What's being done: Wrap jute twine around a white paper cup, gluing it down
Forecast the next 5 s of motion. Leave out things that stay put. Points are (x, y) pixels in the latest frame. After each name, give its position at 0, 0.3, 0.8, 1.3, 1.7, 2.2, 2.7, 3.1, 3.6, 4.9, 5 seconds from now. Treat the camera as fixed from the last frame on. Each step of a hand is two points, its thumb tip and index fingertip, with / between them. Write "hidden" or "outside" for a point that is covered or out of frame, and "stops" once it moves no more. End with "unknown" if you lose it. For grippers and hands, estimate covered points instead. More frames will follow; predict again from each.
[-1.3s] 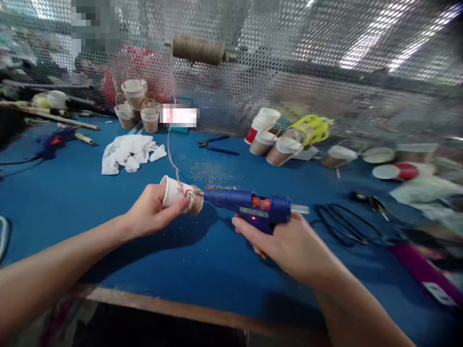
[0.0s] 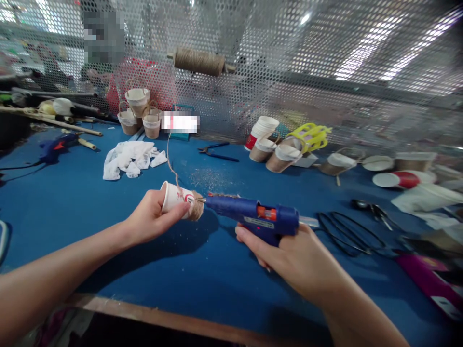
blue hot glue gun: (258, 216) (254, 216) (252, 223) (251, 225) (251, 226) (253, 224) (253, 225) (262, 222) (263, 218) stops
left hand: (187, 205)/(185, 216) (188, 207)/(185, 218) (190, 202)/(194, 208) (188, 201)/(189, 209) (189, 202)/(188, 211) (189, 205)/(189, 214) (188, 204)/(185, 215) (188, 210)/(183, 223) (188, 218)/(176, 232) (187, 218)/(179, 230) (188, 222)/(183, 233)
right hand: (235, 228)/(254, 252) (235, 229)/(250, 252) (235, 233)/(238, 239) unknown

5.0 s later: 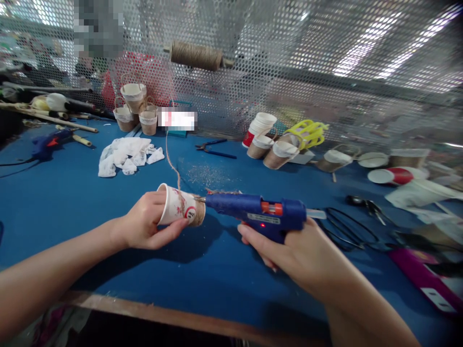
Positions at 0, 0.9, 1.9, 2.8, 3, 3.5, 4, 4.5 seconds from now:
white paper cup partly wrapped in twine: (182, 206) (179, 201) (178, 199) (185, 211) (186, 214) (188, 219) (188, 223) (188, 225)
blue hot glue gun: (262, 211) hidden (263, 170) (261, 191) stops
jute twine strand: (169, 162) (169, 162) (169, 162) (173, 163) (174, 171) (197, 163) (214, 158) (205, 164)
left hand: (184, 218)/(179, 229) (185, 206)/(182, 219) (183, 203)/(177, 216) (189, 216)/(180, 227) (190, 216)/(184, 226) (192, 225)/(185, 236) (198, 223)/(197, 229) (192, 229)/(183, 241)

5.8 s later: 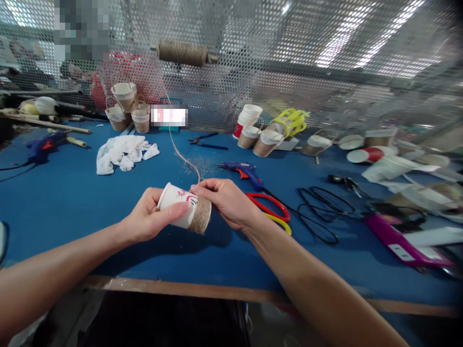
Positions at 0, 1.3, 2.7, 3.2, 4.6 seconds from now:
white paper cup partly wrapped in twine: (184, 208) (181, 190) (182, 191) (183, 192) (180, 194)
jute twine strand: (185, 160) (172, 152) stops
left hand: (191, 207)/(188, 215) (186, 190)/(189, 192) (192, 197)/(193, 191) (193, 195)/(194, 195) (189, 190)/(188, 195)
right hand: (190, 188)/(194, 195) (196, 181)/(201, 191) (207, 190)/(206, 194) (206, 188)/(209, 203) (207, 194)/(205, 203)

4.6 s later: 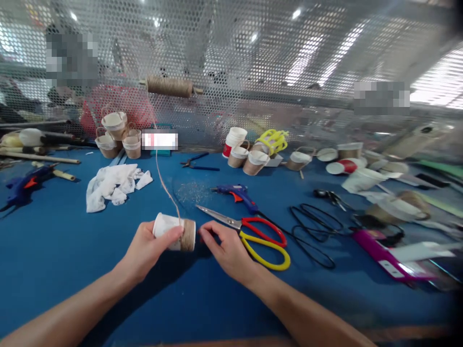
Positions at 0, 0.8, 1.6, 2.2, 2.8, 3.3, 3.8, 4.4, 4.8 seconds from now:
white paper cup partly wrapped in twine: (174, 232) (166, 229) (169, 228) (171, 227) (180, 204) stops
blue hot glue gun: (237, 194) (237, 194) (239, 192) (238, 191) (246, 177) (232, 204) (230, 208) stops
left hand: (184, 229)/(183, 232) (174, 224)/(171, 227) (177, 223)/(177, 233) (180, 230)/(177, 236) (187, 202)/(187, 206) (187, 214)/(185, 221) (186, 215)/(185, 217) (186, 215)/(187, 219) (186, 214)/(188, 216)
right hand: (202, 228)/(201, 237) (199, 246)/(192, 247) (242, 196)/(245, 197) (240, 197)/(241, 192) (235, 193)/(232, 197) (221, 217)/(229, 224) (219, 218)/(226, 227) (220, 220)/(232, 231) (221, 219)/(229, 228)

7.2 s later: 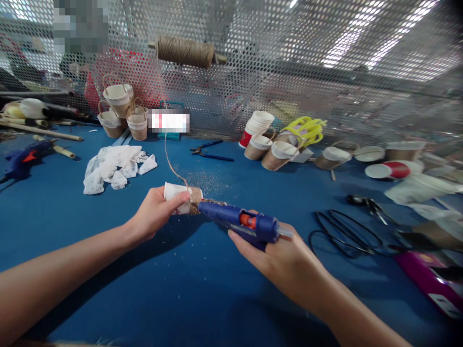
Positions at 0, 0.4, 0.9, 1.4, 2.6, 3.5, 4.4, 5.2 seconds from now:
white paper cup partly wrapped in twine: (183, 199) (183, 198) (183, 198) (186, 203) (185, 198) (187, 223) (191, 233) (192, 234)
blue hot glue gun: (241, 222) (244, 221) hidden hidden (262, 179) (261, 196) stops
jute twine strand: (170, 166) (170, 166) (170, 166) (170, 166) (170, 166) (184, 162) (203, 163) (194, 168)
left hand: (192, 193)/(194, 196) (192, 195)/(194, 197) (187, 202)/(185, 213) (188, 210)/(191, 217) (193, 201)/(193, 201) (196, 233)/(192, 234) (197, 240)/(200, 237) (191, 252)/(190, 255)

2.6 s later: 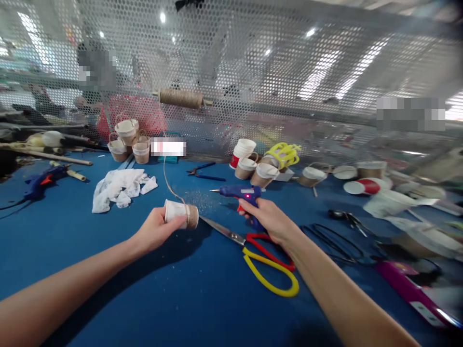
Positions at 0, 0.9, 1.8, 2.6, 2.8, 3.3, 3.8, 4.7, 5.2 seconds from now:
white paper cup partly wrapped in twine: (182, 214) (184, 236) (187, 245) (187, 245) (187, 244) (180, 232) (178, 229) (181, 234) (181, 237)
blue hot glue gun: (245, 197) (242, 210) stops
jute twine strand: (168, 186) (181, 184) (196, 185) (189, 189) (189, 190) (170, 192) stops
left hand: (188, 217)/(189, 217) (191, 244)/(188, 246) (192, 250)/(195, 249) (187, 260)/(186, 264) (186, 260)/(183, 264) (186, 228)/(187, 227) (184, 225)/(185, 222) (187, 230)/(189, 228) (192, 245)/(190, 239)
right hand: (236, 199)/(240, 210) (190, 211)/(190, 215) (199, 210)/(202, 214) (192, 219)/(196, 222) (190, 221)/(195, 223) (200, 206)/(200, 213) (189, 231)/(193, 217) (195, 240)/(203, 239) (201, 234)/(197, 229)

